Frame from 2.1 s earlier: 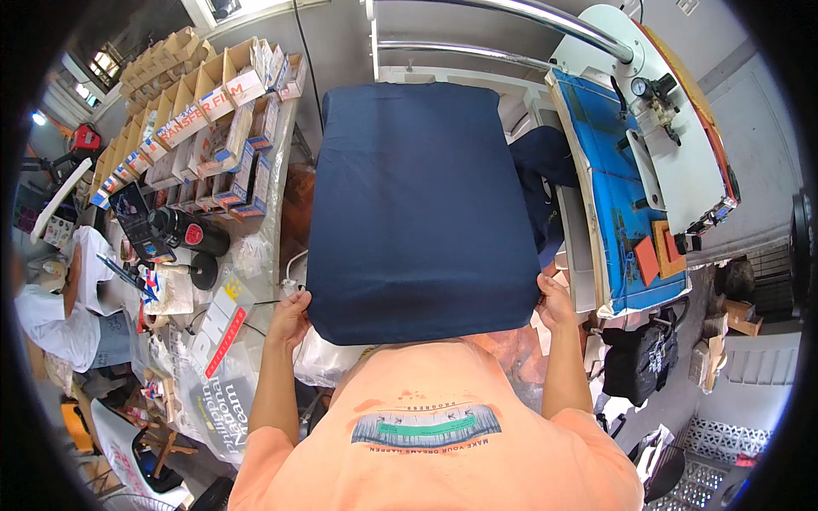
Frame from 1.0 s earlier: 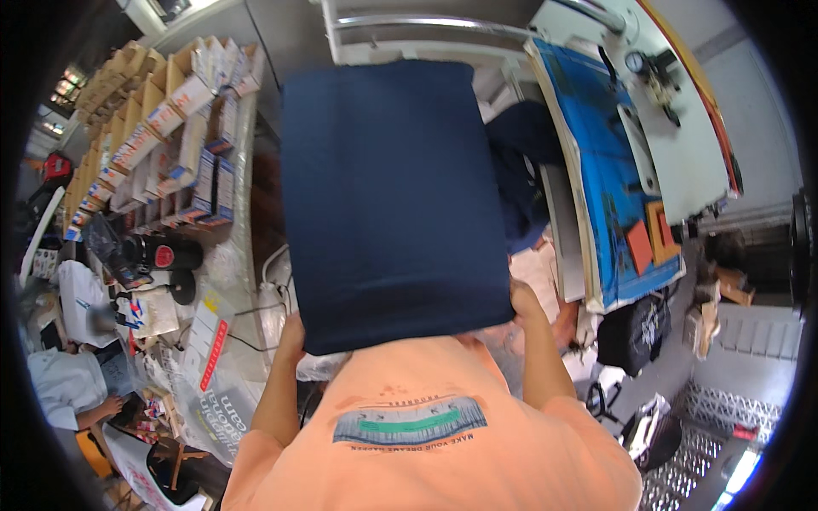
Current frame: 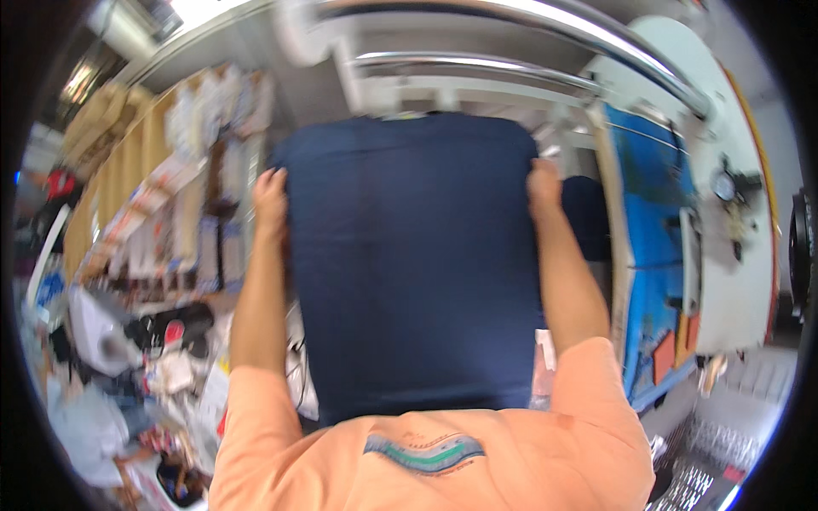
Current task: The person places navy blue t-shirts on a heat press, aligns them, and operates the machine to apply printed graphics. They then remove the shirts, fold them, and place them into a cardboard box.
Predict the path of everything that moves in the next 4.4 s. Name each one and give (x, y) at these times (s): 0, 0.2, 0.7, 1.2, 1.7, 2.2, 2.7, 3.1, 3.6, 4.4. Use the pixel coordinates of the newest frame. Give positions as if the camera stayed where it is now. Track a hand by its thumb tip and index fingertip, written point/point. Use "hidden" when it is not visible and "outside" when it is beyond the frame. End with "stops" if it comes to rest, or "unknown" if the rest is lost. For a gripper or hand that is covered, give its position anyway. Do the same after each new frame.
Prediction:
navy blue t-shirt: (415, 262) (414, 257) (417, 257) (413, 265) (418, 277) (405, 280) (433, 269) (417, 272) (409, 270) (415, 289)
left hand: (281, 164)/(284, 164) (274, 159)/(278, 164) (318, 157)/(316, 146) (331, 217)/(315, 192) (325, 355)/(321, 352) (319, 350)/(322, 346) (323, 344)/(323, 339) (307, 340)/(303, 341) (292, 345)/(289, 332) (300, 382)/(310, 374)
right hand: (542, 158)/(537, 160) (549, 149)/(543, 155) (491, 150)/(506, 132) (494, 193)/(508, 174) (535, 316)/(546, 311) (515, 335)/(542, 339) (530, 303)/(545, 307) (517, 326)/(527, 319) (513, 332)/(519, 323) (550, 355)/(540, 349)

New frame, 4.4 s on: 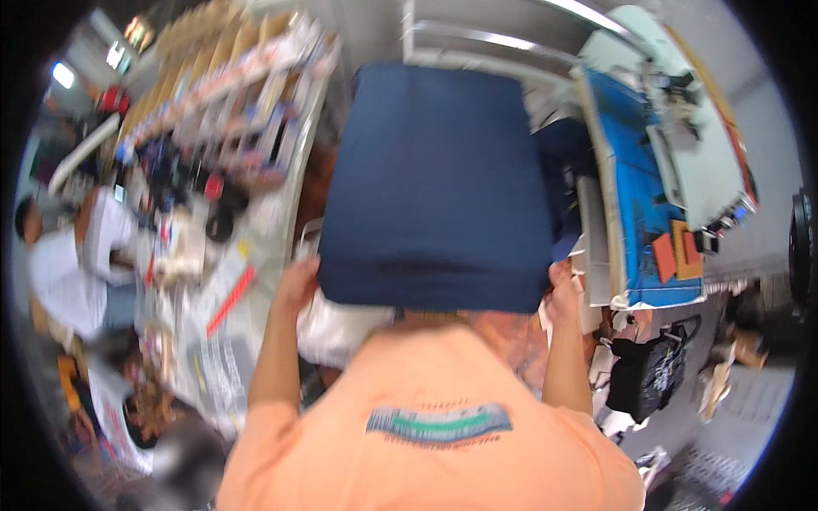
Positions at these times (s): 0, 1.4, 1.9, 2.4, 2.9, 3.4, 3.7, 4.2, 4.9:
navy blue t-shirt: (437, 189) (439, 181) (438, 181) (440, 179) (433, 190) (412, 180) stops
Philippine National Team transfer film: (217, 370) (217, 370) (217, 370) (217, 370) (217, 370) (217, 370) (192, 334) (209, 356) (221, 368)
left hand: (318, 259)/(329, 257) (329, 108)/(337, 111) (338, 88)/(345, 95) (336, 135)/(335, 136) (334, 262)/(339, 269) (239, 313)/(215, 301) (221, 342)/(202, 338) (238, 383)/(234, 370) (246, 345)/(254, 343)
right hand: (555, 261)/(545, 257) (549, 125)/(546, 125) (535, 110)/(529, 113) (543, 150)/(545, 146) (551, 260)/(540, 261) (504, 221)/(512, 210) (467, 227)/(474, 206) (469, 224)/(476, 203) (432, 220)/(427, 198)

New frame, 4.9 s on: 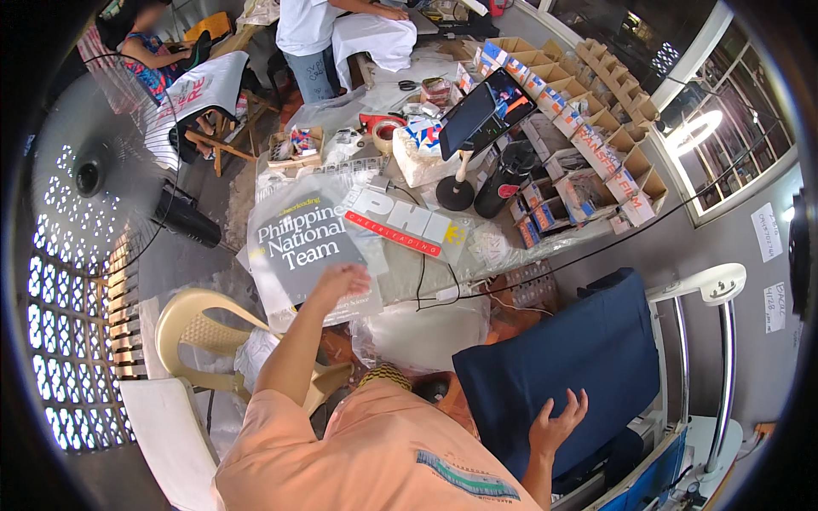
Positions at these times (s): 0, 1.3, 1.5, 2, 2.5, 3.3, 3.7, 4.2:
Philippine National Team transfer film: (307, 240) (307, 240) (307, 240) (305, 241) (287, 193) (297, 234) (308, 228) (308, 228)
small transfer film with yellow lettering: hidden (358, 87) (341, 143) (241, 254) (315, 256) hidden hidden hidden
left hand: (359, 266)/(362, 271) (358, 97)/(349, 94) (338, 140)/(338, 131) (250, 257)/(246, 257) (308, 279)/(313, 267) (292, 286)/(292, 278) (278, 301)/(280, 294) (309, 271)/(310, 259)
right hand: (553, 406)/(569, 395) (502, 361)/(534, 350) (498, 336)/(523, 320) (339, 282)/(336, 266) (323, 225)/(329, 213) (389, 191)/(393, 179) (393, 168)/(398, 158) (372, 238)/(379, 234)

